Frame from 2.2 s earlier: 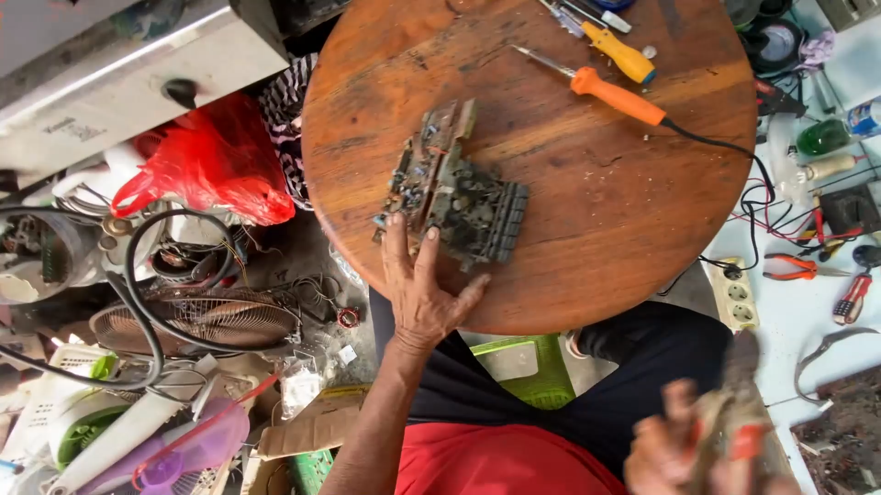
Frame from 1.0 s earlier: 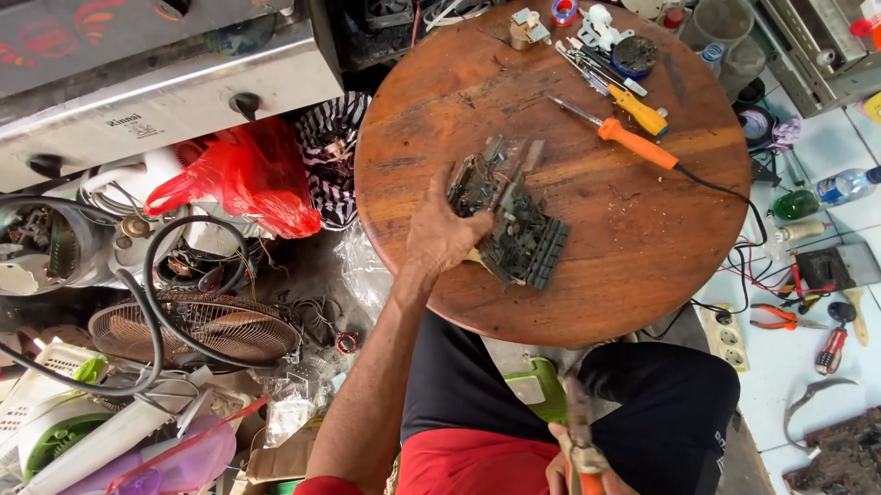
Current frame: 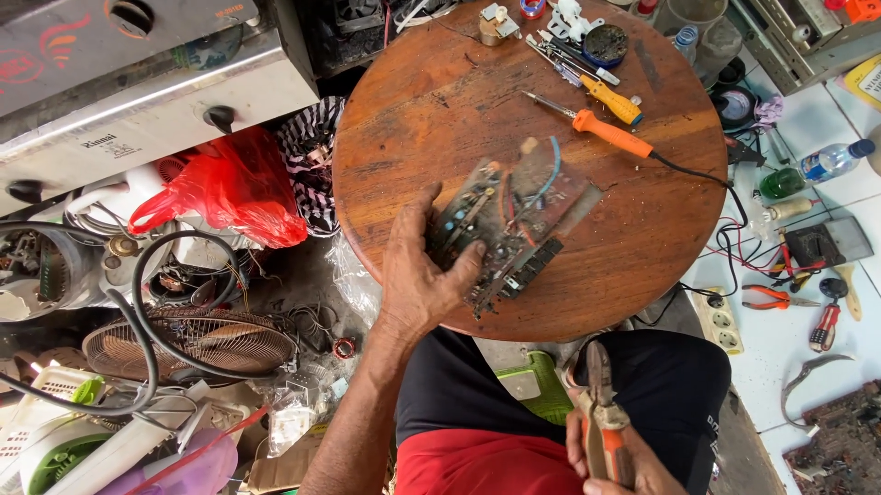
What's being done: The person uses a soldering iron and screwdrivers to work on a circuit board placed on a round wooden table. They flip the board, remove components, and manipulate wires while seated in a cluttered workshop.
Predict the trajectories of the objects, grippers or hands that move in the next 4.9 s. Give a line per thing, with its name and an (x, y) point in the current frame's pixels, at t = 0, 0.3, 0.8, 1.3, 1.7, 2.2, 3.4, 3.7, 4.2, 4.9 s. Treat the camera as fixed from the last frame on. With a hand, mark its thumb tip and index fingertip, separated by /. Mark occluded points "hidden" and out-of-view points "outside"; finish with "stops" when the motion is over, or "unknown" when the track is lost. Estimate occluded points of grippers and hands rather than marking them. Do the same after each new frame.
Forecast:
cassette mechanism with green circuit board: (509, 224) (467, 225) (489, 231) (495, 247) (496, 237) (492, 244) (501, 237) (500, 236) (480, 224) (425, 198)
large orange and beige cutting pliers: (604, 419) (637, 385) (647, 368) (638, 353) (632, 342) (612, 343) (607, 297) (605, 295) (648, 236) (604, 211)
left hand: (478, 252)/(435, 188) (459, 247)/(425, 253) (487, 284)/(499, 284) (495, 304)/(504, 300) (558, 322)/(541, 274) (486, 347)/(491, 331) (516, 274)/(512, 281) (514, 274)/(519, 280) (513, 265)/(500, 260) (462, 229)/(453, 227)
right hand: (581, 448)/(573, 408) (615, 436)/(609, 360) (631, 421)/(632, 366) (635, 406)/(641, 333) (621, 405)/(603, 341) (605, 402)/(596, 373) (651, 307)/(623, 265) (663, 302)/(619, 257) (635, 268)/(667, 224) (601, 236)/(618, 202)

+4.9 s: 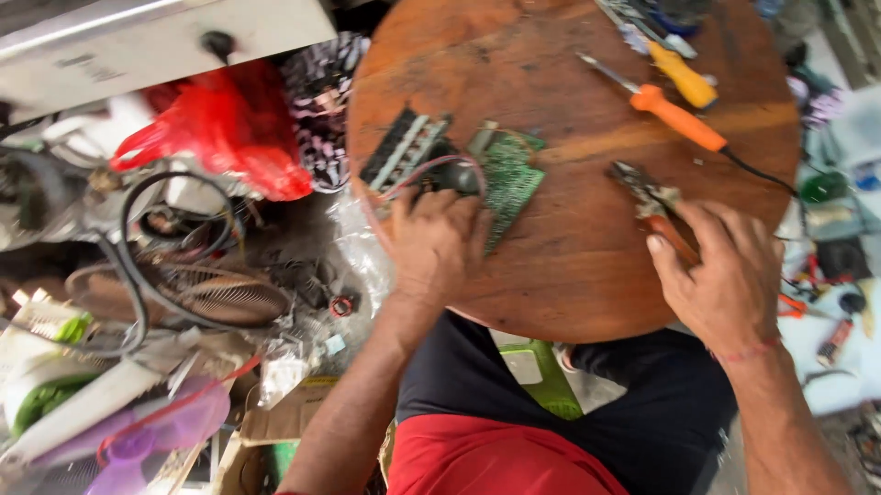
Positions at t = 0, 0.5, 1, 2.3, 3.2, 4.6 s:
cassette mechanism with green circuit board: (454, 172) (418, 169) (441, 156) (440, 237) (542, 222) (596, 235)
large orange and beige cutting pliers: (658, 209) (656, 208) (656, 208) (564, 163) (512, 86) (512, 86)
left hand: (491, 212)/(481, 208) (519, 238)/(508, 240) (544, 247)/(546, 240) (389, 286)/(391, 266) (514, 282)/(490, 256) (569, 278)/(546, 169)
right hand: (648, 236)/(676, 201) (425, 206)/(417, 185) (457, 206)/(464, 197) (565, 198)/(572, 153) (546, 335)/(560, 275) (660, 209)/(678, 180)

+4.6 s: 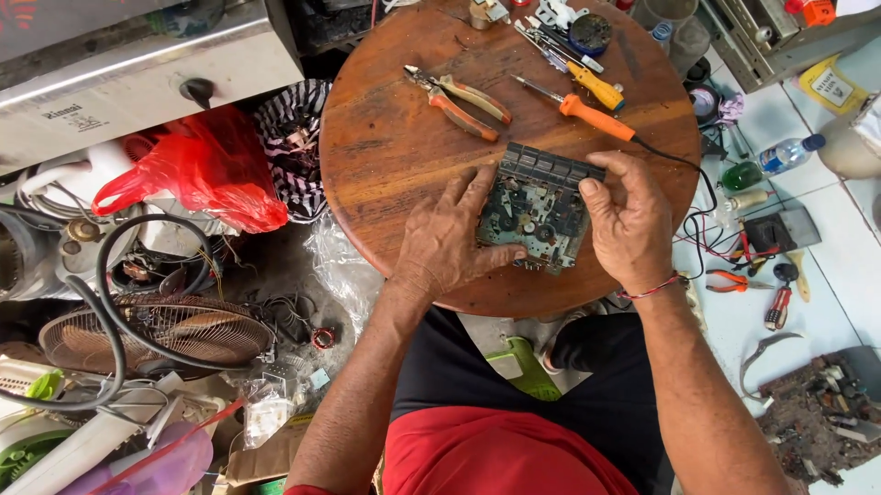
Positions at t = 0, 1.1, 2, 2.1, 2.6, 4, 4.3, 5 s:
cassette mechanism with green circuit board: (537, 209) (538, 212) (534, 236) (531, 235) (528, 234) (527, 228) (525, 229) (453, 238)
left hand: (521, 250)/(490, 162) (522, 257)/(488, 167) (519, 292)/(487, 183) (519, 292)/(486, 182) (520, 291)/(481, 187) (519, 286)/(477, 189) (519, 300)/(470, 183) (427, 237)/(415, 218)
right hand: (583, 182)/(593, 158) (590, 178)/(580, 166) (567, 193)/(549, 189) (557, 191)/(539, 190) (546, 187)/(533, 188) (545, 181)/(540, 179) (548, 203)/(539, 189) (601, 276)/(588, 266)

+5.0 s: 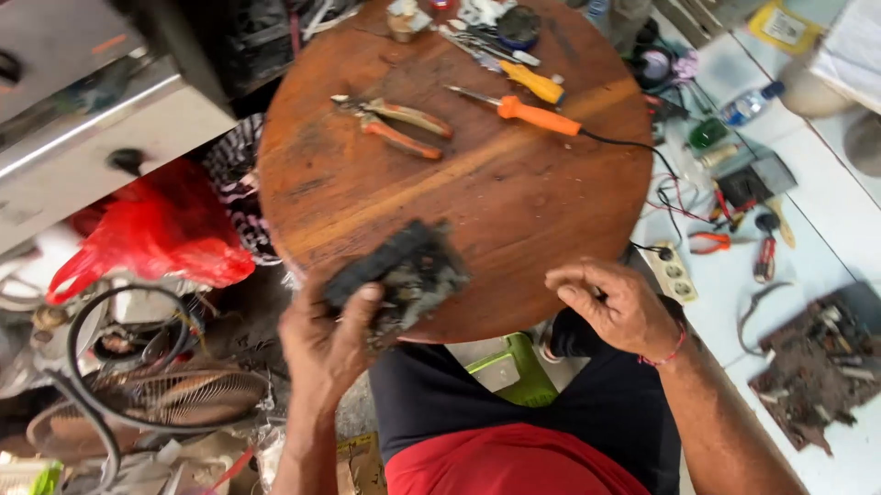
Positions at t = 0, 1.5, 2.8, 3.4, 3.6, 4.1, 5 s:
cassette mechanism with green circuit board: (399, 282) hidden (342, 239) (375, 249) (367, 252) (361, 239) (405, 254)
red, white and black screwdriver: (765, 257) (765, 257) (777, 273) (594, 302) (500, 277) (399, 263) (437, 283)
right hand: (563, 290)/(548, 280) (704, 240)/(706, 225) (770, 319)/(765, 274) (627, 329)/(641, 265) (539, 298)/(555, 240) (449, 268)/(452, 220) (487, 301)/(491, 240)

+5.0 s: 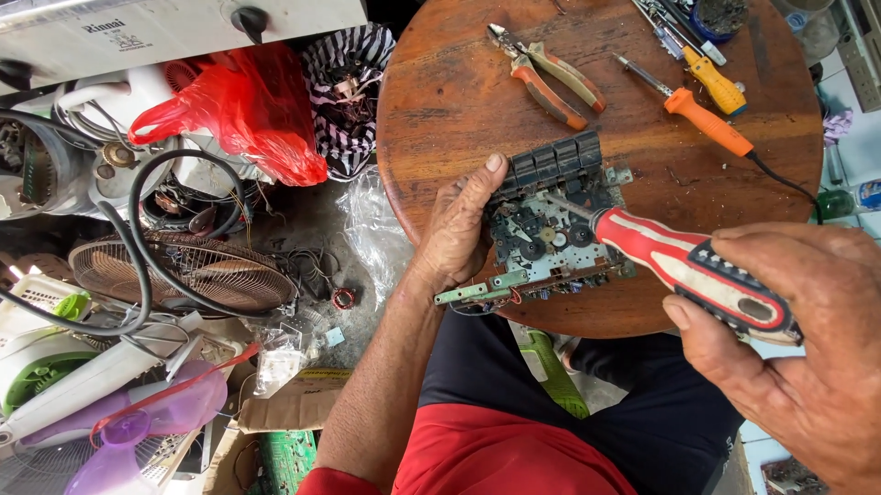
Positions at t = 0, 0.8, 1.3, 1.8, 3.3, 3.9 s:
cassette mechanism with green circuit board: (546, 220) (543, 224) (545, 228) (556, 235) (580, 255) (578, 261)
red, white and black screwdriver: (681, 268) (634, 271) (632, 260) (656, 263) (670, 297) (691, 299)
left hand: (498, 160)/(504, 182) (505, 166)/(509, 190) (526, 175)/(499, 213) (543, 185)/(489, 226) (557, 199)/(510, 240) (562, 204)/(511, 252)
right hand: (677, 305)/(727, 241) (628, 295)/(665, 252) (641, 302)/(669, 244) (660, 316)/(698, 240) (694, 338)/(703, 281) (694, 348)/(735, 278)

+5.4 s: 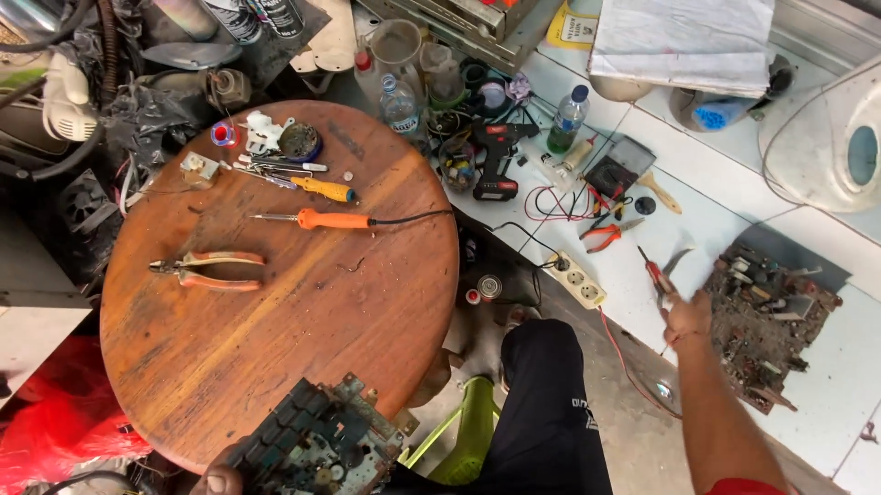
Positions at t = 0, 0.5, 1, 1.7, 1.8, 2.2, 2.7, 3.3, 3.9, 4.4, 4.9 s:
cassette mechanism with green circuit board: hidden hidden outside outside outside (357, 439) outside (343, 492) (275, 414) (271, 347) (266, 359)
red, white and black screwdriver: (659, 279) (639, 259) stops
right hand: (663, 291)/(686, 283) outside/(515, 428) outside/(402, 437) unknown

